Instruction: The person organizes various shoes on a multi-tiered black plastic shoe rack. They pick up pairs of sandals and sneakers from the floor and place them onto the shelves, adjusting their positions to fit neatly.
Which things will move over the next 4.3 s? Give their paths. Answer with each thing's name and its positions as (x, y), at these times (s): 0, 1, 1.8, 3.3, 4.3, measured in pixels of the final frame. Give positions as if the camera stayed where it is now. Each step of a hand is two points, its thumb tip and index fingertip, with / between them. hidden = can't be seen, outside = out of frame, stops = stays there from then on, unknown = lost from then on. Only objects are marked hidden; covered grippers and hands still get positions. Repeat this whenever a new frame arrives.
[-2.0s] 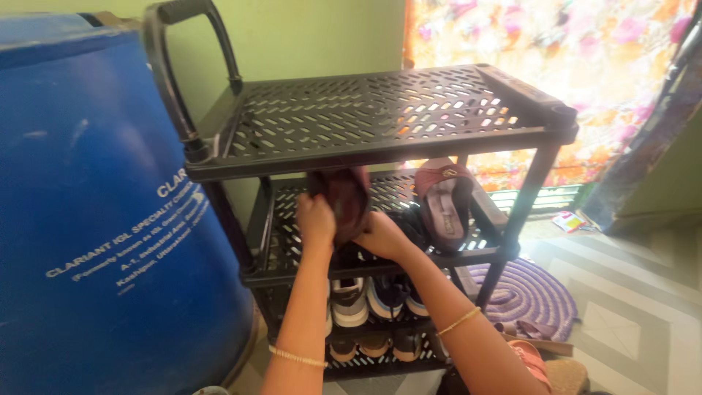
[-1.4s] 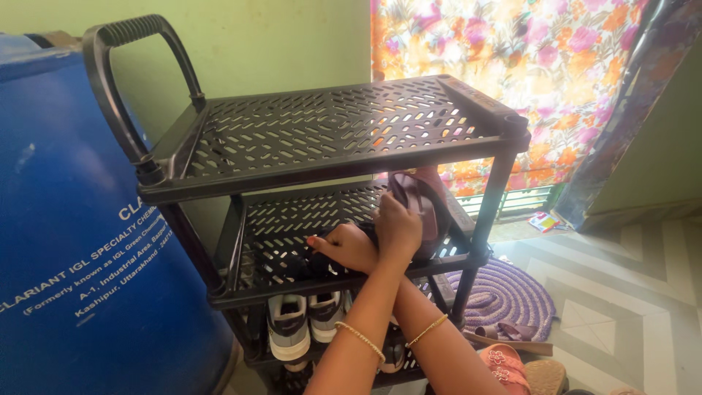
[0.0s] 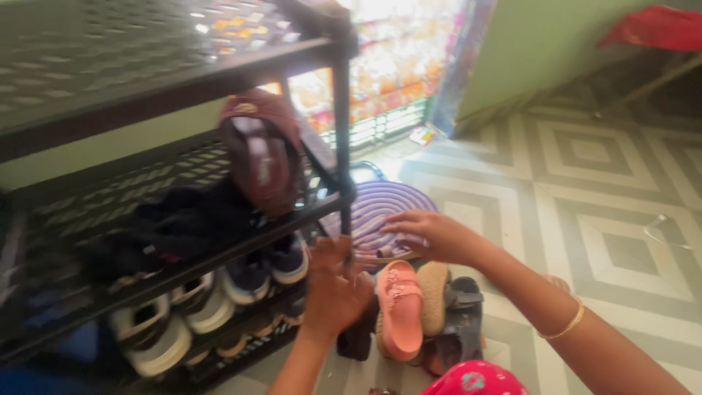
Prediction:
black printed cloth: (170, 230) (170, 230) (170, 230) (170, 230) (191, 215)
mauve strapped sandal: hidden (405, 243) (397, 215) (12, 275) (14, 250)
mauve strapped sandal: (554, 287) (554, 287) (507, 293) (220, 220) (85, 218)
left hand: (372, 278)/(364, 245) (383, 246)/(393, 229) (387, 234)/(386, 232) (3, 142)/outside (52, 218)/(69, 211)
right hand: (398, 247)/(381, 231) (502, 262)/(490, 242) (507, 282)/(509, 266) (176, 158)/(195, 154) (140, 192)/(147, 178)

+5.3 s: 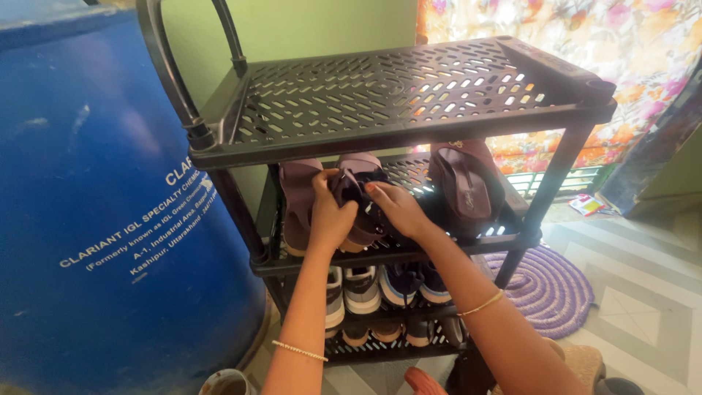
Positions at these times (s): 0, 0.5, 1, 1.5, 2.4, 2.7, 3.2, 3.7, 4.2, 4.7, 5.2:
black printed cloth: (356, 192) (357, 184) (384, 193) (369, 177) (388, 172) (393, 179) (400, 179) (394, 185) (399, 180) (417, 188) (396, 173)
mauve strapped sandal: (362, 205) (358, 213) (370, 205) (373, 209) (374, 211) (379, 206) (377, 209) (378, 198) (377, 203) (367, 203) (374, 203)
left hand: (351, 204)/(332, 174) (346, 216)/(311, 166) (353, 203)/(310, 174) (358, 214)/(343, 175) (347, 216)/(339, 182) (345, 219)/(335, 185) (347, 218)/(348, 189) (345, 217)/(330, 185) (343, 219)/(335, 184) stops
right hand: (371, 185)/(369, 187) (358, 189)/(344, 179) (398, 166)/(398, 193) (362, 170)/(364, 151) (363, 189)/(364, 157) (366, 202)/(373, 195) (372, 183)/(379, 167) (365, 194)/(364, 189) (368, 187)/(369, 183) (368, 172)/(382, 163) (368, 182)/(368, 166)

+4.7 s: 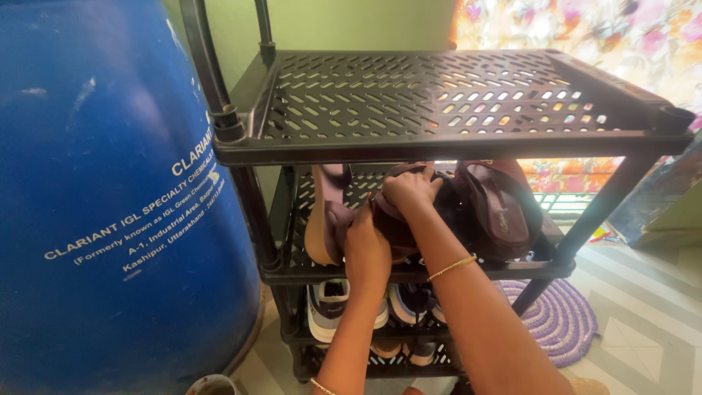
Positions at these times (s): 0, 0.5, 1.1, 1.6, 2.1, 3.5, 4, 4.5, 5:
black printed cloth: (439, 200) (417, 182) (424, 215) (443, 206) (419, 202) (442, 187) (410, 185) (425, 196) (441, 194)
mauve strapped sandal: (331, 216) (327, 215) (329, 217) (328, 218) (324, 216) (365, 217) (367, 220) (373, 214) (372, 219)
mauve strapped sandal: (398, 214) (404, 219) (412, 221) (406, 220) (418, 225) (412, 261) stops
left hand: (371, 223)/(369, 192) (373, 227)/(368, 188) (373, 225)/(364, 188) (374, 225)/(369, 193) (389, 225)/(386, 198) (352, 229)/(345, 179) (347, 226)/(335, 180) (388, 247)/(338, 177) (387, 255)/(364, 187)
right hand: (391, 178)/(406, 170) (391, 189)/(390, 172) (417, 189)/(419, 202) (391, 190)/(399, 181) (426, 173)/(429, 176) (459, 157)/(474, 146) (381, 188)/(370, 173) (398, 192)/(385, 199) (369, 168)/(383, 158)

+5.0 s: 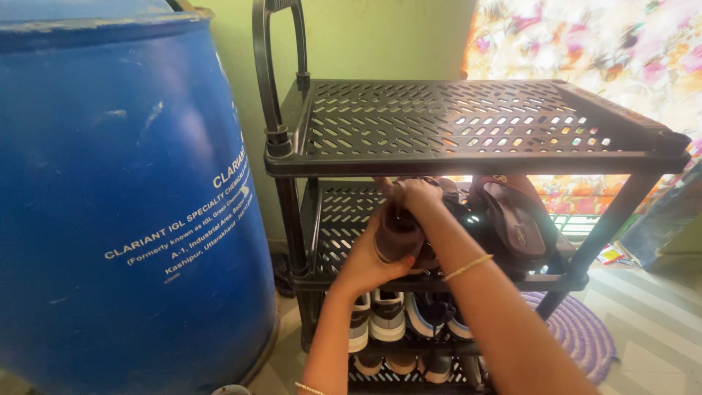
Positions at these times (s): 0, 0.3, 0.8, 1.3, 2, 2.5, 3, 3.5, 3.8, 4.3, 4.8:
black printed cloth: (458, 211) (458, 211) (453, 221) (481, 230) (450, 203) (471, 209) (468, 225) (470, 226) (483, 211) (491, 240) (496, 239)
mauve strapped sandal: (399, 228) (408, 232) (411, 226) (409, 222) (404, 231) (407, 226) (414, 222) (415, 225) (418, 221) (422, 212) (421, 210)
left hand: (413, 261)/(391, 200) (417, 263)/(391, 197) (411, 261)/(378, 201) (410, 255)/(382, 206) (410, 256)/(392, 210) (405, 256)/(398, 214) (411, 259)/(397, 212) (418, 270)/(398, 211) (415, 264)/(394, 213) (402, 259)/(394, 233) (399, 249)/(396, 218)
right hand: (391, 185)/(403, 176) (379, 190)/(403, 189) (414, 224)/(403, 215) (462, 164)/(467, 156) (404, 189)/(415, 172) (423, 200)/(462, 187) (436, 238)/(451, 244) (422, 228)/(413, 211) (500, 206)/(500, 195) (386, 271)/(382, 229) (390, 272)/(372, 243)

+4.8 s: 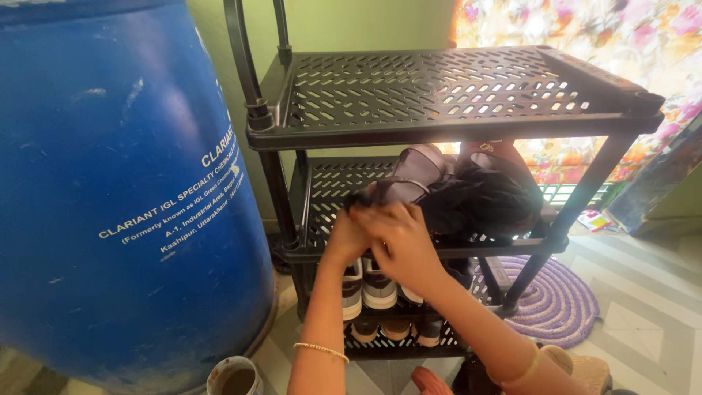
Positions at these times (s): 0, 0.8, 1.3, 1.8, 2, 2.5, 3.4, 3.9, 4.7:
black printed cloth: (477, 204) (482, 204) (481, 200) (483, 206) (483, 204) (487, 198) (482, 212) (572, 190) (677, 195)
mauve strapped sandal: (406, 181) (396, 194) (399, 190) (396, 190) (398, 189) (364, 184) (353, 176) (429, 181) (439, 186)
left hand: (385, 220)/(383, 190) (401, 232)/(381, 186) (398, 231)/(383, 187) (398, 231)/(380, 187) (396, 229)/(379, 187) (394, 207)/(339, 171) (368, 186)/(345, 165) (432, 209)/(401, 180) (441, 189)/(420, 184)
right hand: (376, 241)/(357, 214) (402, 208)/(393, 189) (381, 238)/(396, 203) (392, 208)/(390, 190) (403, 230)/(392, 201) (423, 210)/(440, 181) (491, 205)/(492, 190) (666, 166)/(673, 146) outside

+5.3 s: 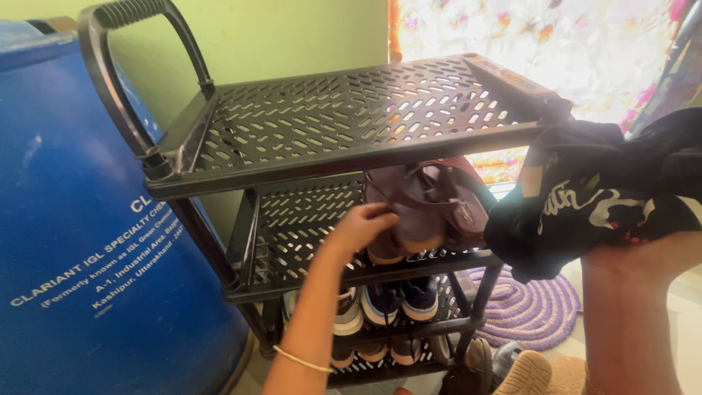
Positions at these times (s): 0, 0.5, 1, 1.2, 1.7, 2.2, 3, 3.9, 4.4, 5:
black printed cloth: (592, 197) (624, 201) (622, 199) (614, 207) (322, 219) (315, 235) (318, 253) stops
mauve strapped sandal: (410, 206) (411, 203) (397, 204) (402, 206) (394, 208) stops
black sandal with tan sole: (524, 375) (524, 375) (524, 375) (524, 375) (524, 375) (524, 375) (524, 375) (502, 379) (546, 359) (296, 257)
left hand: (392, 220)/(389, 213) (454, 254)/(424, 189) (362, 191)/(353, 176) (368, 202)/(366, 192) (228, 225)/(249, 204) (282, 211)/(281, 203) (271, 225)/(261, 214) (366, 235)/(355, 219) (483, 351)/(472, 275) (291, 266)/(299, 207)
right hand: (693, 177)/(658, 165) outside/(701, 168) outside outside (295, 252)/(303, 225) (283, 275)/(286, 234) (497, 330)/(483, 310) (515, 374)/(519, 347) outside/(576, 345) (331, 262)/(318, 249)

